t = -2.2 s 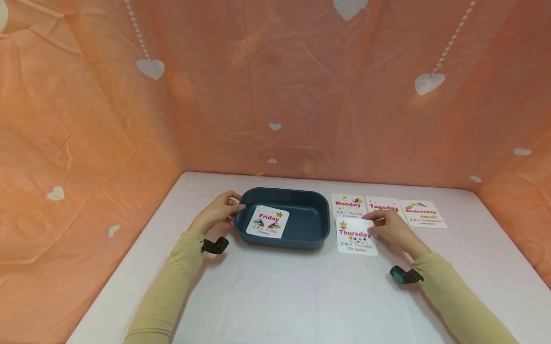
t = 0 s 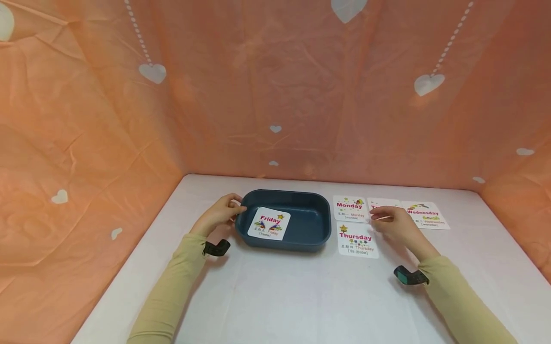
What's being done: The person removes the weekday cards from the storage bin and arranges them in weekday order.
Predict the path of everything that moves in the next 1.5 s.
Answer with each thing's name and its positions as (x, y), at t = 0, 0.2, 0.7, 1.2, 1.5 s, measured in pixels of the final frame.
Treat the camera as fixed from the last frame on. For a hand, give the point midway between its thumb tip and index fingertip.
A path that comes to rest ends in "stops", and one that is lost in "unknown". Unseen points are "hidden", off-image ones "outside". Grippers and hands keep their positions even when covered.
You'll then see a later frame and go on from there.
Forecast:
right hand: (368, 218) (360, 210) (332, 195) (306, 189) unknown

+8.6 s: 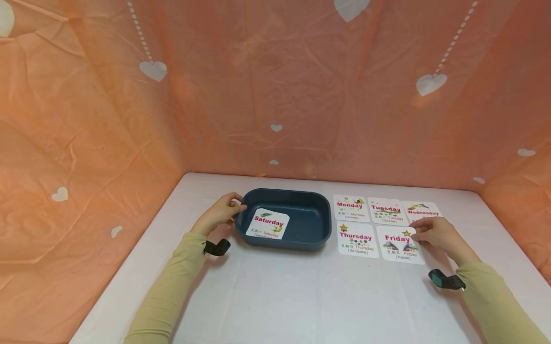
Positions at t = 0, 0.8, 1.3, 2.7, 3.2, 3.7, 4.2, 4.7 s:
right hand: (409, 234) (408, 234) (407, 234) (322, 198) (295, 198) (285, 201) (282, 206) (277, 208)

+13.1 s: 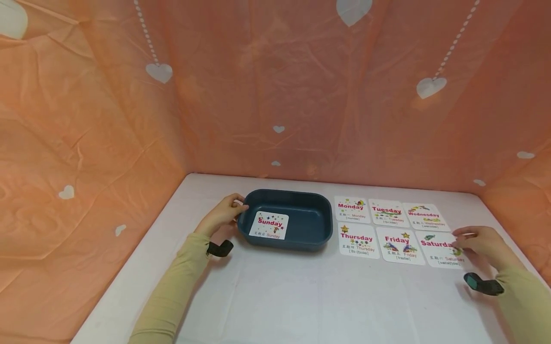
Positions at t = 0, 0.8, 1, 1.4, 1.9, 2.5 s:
right hand: (451, 239) (423, 211) (410, 204) (380, 194) (344, 192) unknown

